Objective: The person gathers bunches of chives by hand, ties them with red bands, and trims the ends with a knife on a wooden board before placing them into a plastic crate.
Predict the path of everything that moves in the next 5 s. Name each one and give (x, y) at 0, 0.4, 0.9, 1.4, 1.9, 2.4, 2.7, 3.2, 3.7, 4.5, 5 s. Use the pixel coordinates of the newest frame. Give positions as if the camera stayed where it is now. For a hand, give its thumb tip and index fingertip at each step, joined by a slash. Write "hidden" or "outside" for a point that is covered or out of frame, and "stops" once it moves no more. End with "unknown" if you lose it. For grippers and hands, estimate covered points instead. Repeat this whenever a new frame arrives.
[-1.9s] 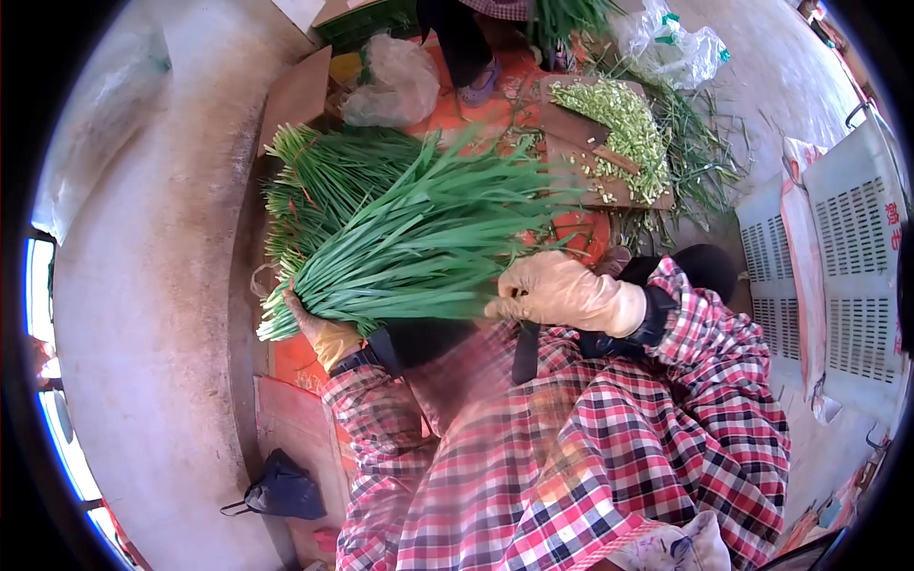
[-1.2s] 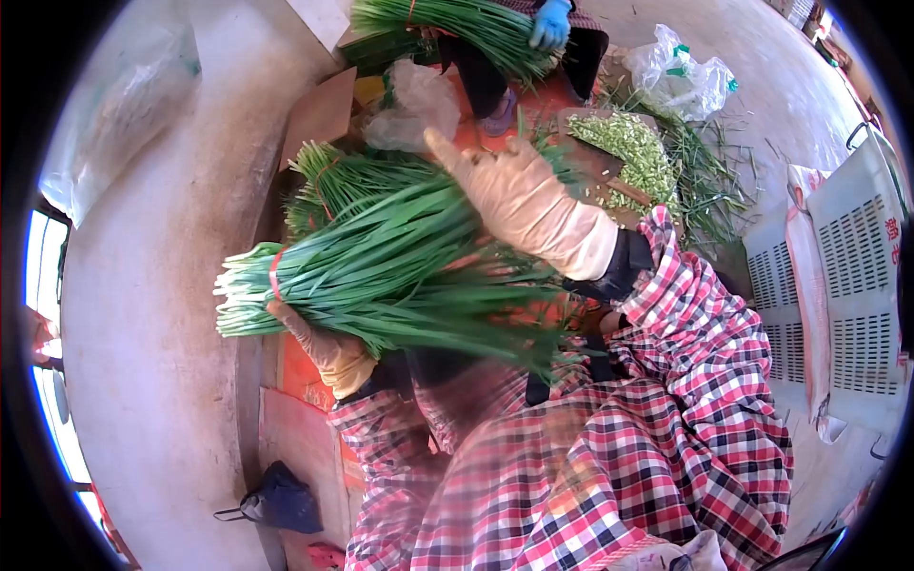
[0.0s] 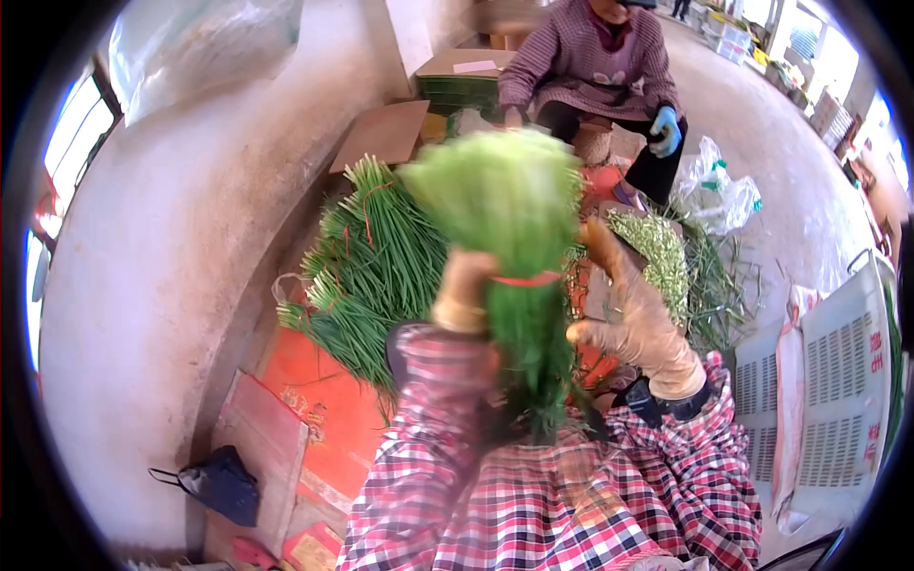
chive bunch with red band: (521, 271) (646, 345) (735, 345) (760, 346) (700, 327) (782, 300) (732, 364) (702, 326) stops
chive bunch with red band: (683, 184) (683, 184) (683, 184) (683, 184) (553, 218) (571, 222) (688, 181) (742, 187) (691, 229) (684, 223) (677, 224)
cleaver with wooden handle: (629, 261) (629, 261) (629, 261) (629, 261) (629, 261) (629, 261) (629, 261) (632, 257) (681, 247) (658, 291) (660, 292)
left hand: (509, 251)/(511, 203) (653, 384)/(647, 305) (688, 410)/(714, 310) (557, 301)/(550, 274) (527, 271)/(549, 267) (525, 287)/(551, 265) (569, 278)/(597, 244) (629, 264)/(629, 250) (625, 295)/(609, 262) (627, 297)/(612, 282) (626, 300)/(607, 278)
right hand: (570, 327)/(594, 231) (604, 399)/(615, 353) (680, 397)/(697, 334) (745, 382)/(749, 334) (709, 333)/(707, 318) (792, 288)/(797, 274) (721, 359)/(734, 348) (647, 283)/(655, 273) (683, 277)/(690, 262) (677, 316)/(681, 315) (679, 314)/(682, 311)

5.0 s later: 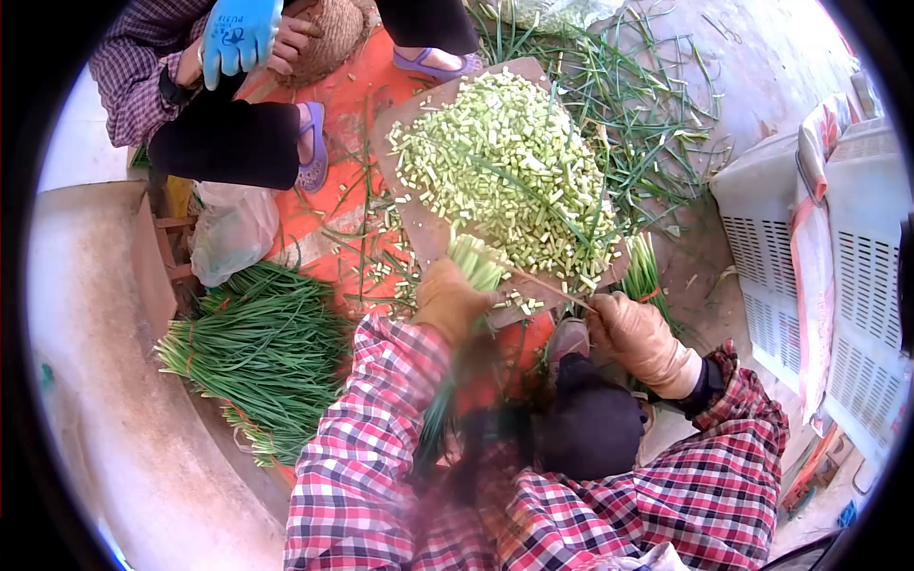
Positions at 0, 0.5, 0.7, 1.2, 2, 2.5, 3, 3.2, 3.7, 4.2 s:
chive bunch with red band: (457, 328) (454, 324) (447, 322) (446, 314) (433, 432) outside outside outside outside outside
cleaver with wooden handle: (540, 281) (527, 273) (520, 266) (467, 236) (474, 210) (471, 298) stops
left hand: (494, 293)/(448, 268) (492, 296)/(456, 272) (486, 295)/(453, 272) (495, 289)/(459, 262) (461, 417)/(401, 338) outside outside/(330, 563) outside outside/(337, 561) (352, 570)/(343, 550)
right hand: (592, 316)/(596, 306) (579, 309)/(590, 302) (573, 300)/(582, 291) (511, 273)/(517, 260) (518, 246)/(526, 224) (445, 530)/(396, 559) outside outside outside/(327, 565) (519, 468)/(506, 453)

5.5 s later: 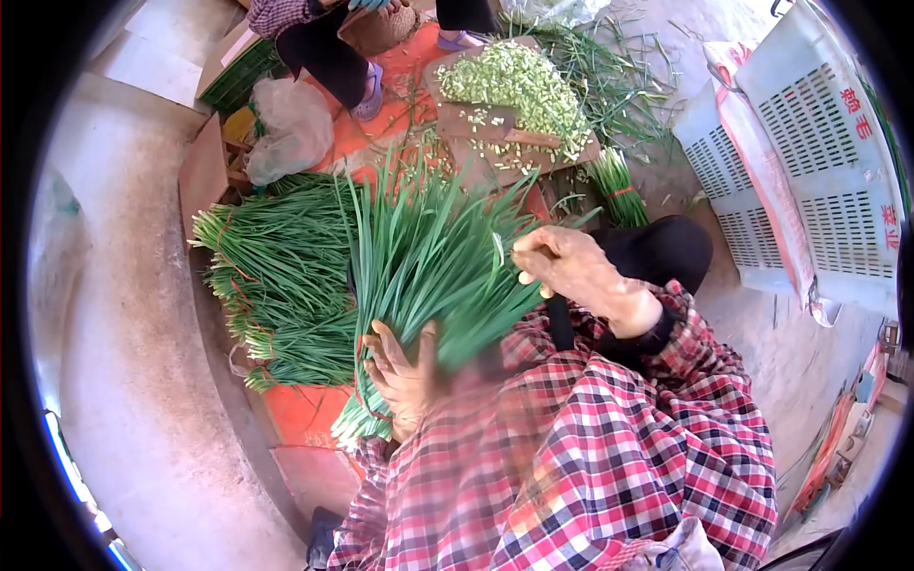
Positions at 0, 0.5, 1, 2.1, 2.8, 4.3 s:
chive bunch with red band: (421, 293) (422, 295) (425, 293) (437, 296) (403, 346) (386, 309)
left hand: (423, 339)/(420, 325) (423, 334)/(419, 310) (455, 341)/(446, 322) (448, 355)/(459, 320) (387, 456)/(396, 433) (416, 354)/(388, 279)
right hand: (521, 243)/(514, 238) (535, 228)/(538, 232) (497, 254)/(474, 214) (538, 106)/(537, 104) (438, 295)/(415, 252) (545, 183)/(553, 110)

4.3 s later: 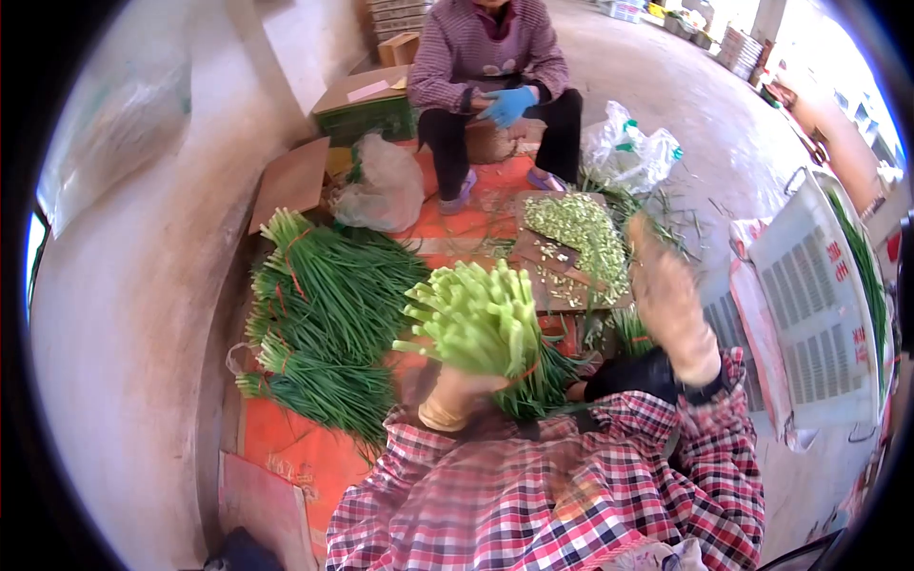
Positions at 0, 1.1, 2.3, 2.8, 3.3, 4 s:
chive bunch with red band: (633, 334) (633, 334) (633, 334) (633, 334) (670, 361) (673, 372)
chive bunch with red band: (493, 343) (543, 318) (634, 300) (545, 338) (463, 362) (573, 321)
left hand: (505, 381)/(499, 324) (553, 343)/(534, 301) (613, 397)/(611, 305) (535, 359)/(533, 307) (440, 352)/(439, 338) (573, 329)/(555, 302)
right hand: (629, 285)/(645, 246) (581, 311)/(582, 305) (622, 328)/(695, 232) (742, 238)/(742, 223) (664, 356)/(679, 352) (656, 379)/(668, 366)

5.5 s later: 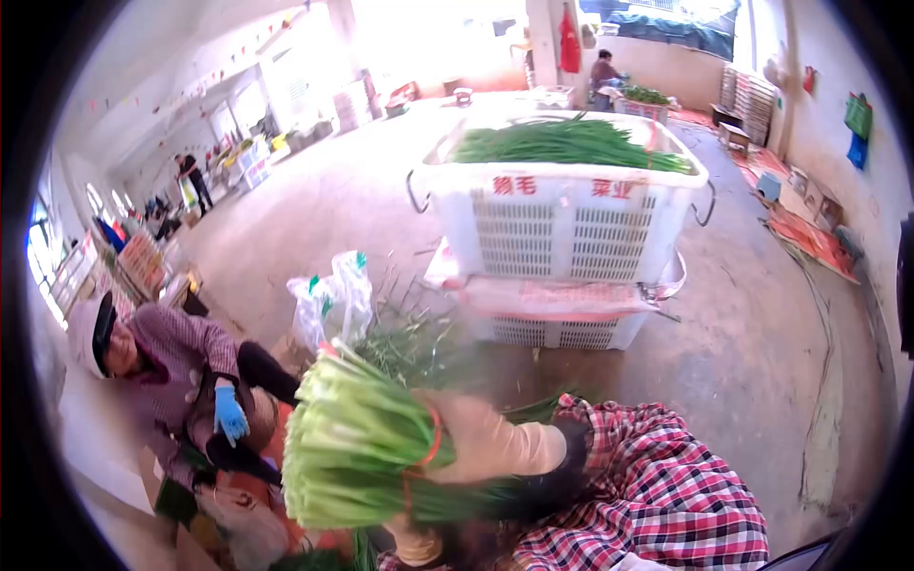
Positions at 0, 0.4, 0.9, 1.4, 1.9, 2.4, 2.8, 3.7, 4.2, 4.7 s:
chive bunch with red band: (400, 421) (496, 220) (547, 99) hidden hidden hidden hidden hidden hidden hidden
chive bunch with red band: (393, 478) (437, 303) (553, 129) hidden hidden hidden hidden hidden hidden hidden
chive bunch with red band: hidden hidden hidden (346, 511) (341, 511) (354, 510) (360, 501) (353, 494) stops
cleaver with wooden handle: (375, 463) (375, 463) (375, 463) (375, 463) (370, 458) (378, 445) (368, 440) (399, 462) (416, 452) (405, 463)
left hand: (401, 495)/(387, 459) (480, 310)/(453, 280) (535, 136)/(527, 119) (353, 506)/(310, 493) (379, 490)/(331, 469) (371, 489)/(354, 482) (392, 477)/(364, 483) (388, 474)/(368, 480) stops
right hand: (416, 463)/(403, 395) (486, 236)/(467, 172) (550, 107)/(533, 93) (457, 199)/(440, 173) (385, 449)/(377, 437) (386, 448)/(381, 435) (380, 437)/(378, 427) (408, 449)/(411, 446) stops

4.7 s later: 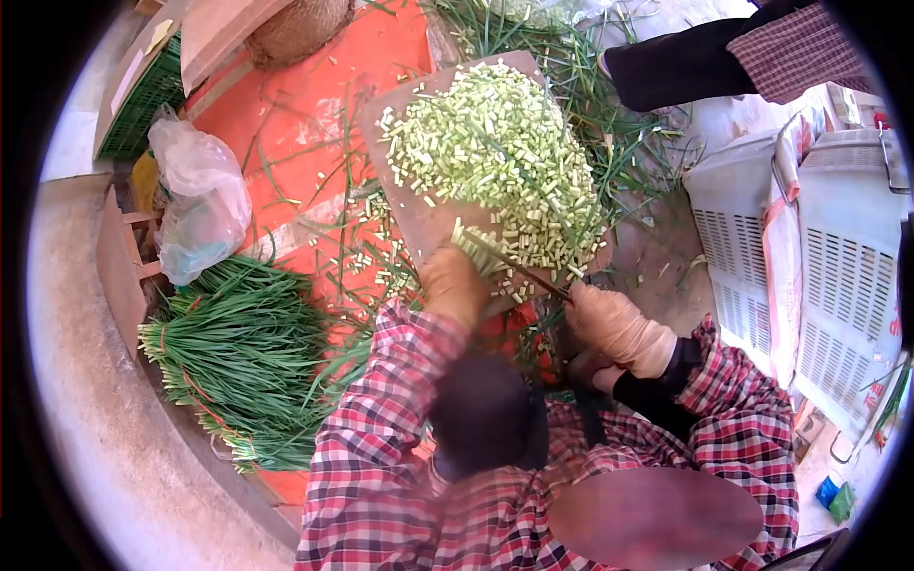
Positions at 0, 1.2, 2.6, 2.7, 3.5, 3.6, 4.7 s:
chive bunch with red band: (431, 300) (425, 411) (517, 550) (515, 549) (505, 562) stops
cleaver with wooden handle: (520, 267) hidden (555, 393) stops
single chive stalk: hidden hidden hidden hidden (644, 560) (683, 494) hidden
left hand: (483, 276)/(454, 255) (473, 357)/(433, 297) outside/(507, 546) outside/(499, 545) outside/(503, 533) outside/(506, 534) outside/(508, 532)
right hand: (574, 305)/(577, 300) (520, 345)/(499, 300) (626, 525)/(621, 525) (677, 491)/(664, 490) (745, 535)/(722, 523) (808, 469)/(794, 451) outside/(628, 562)

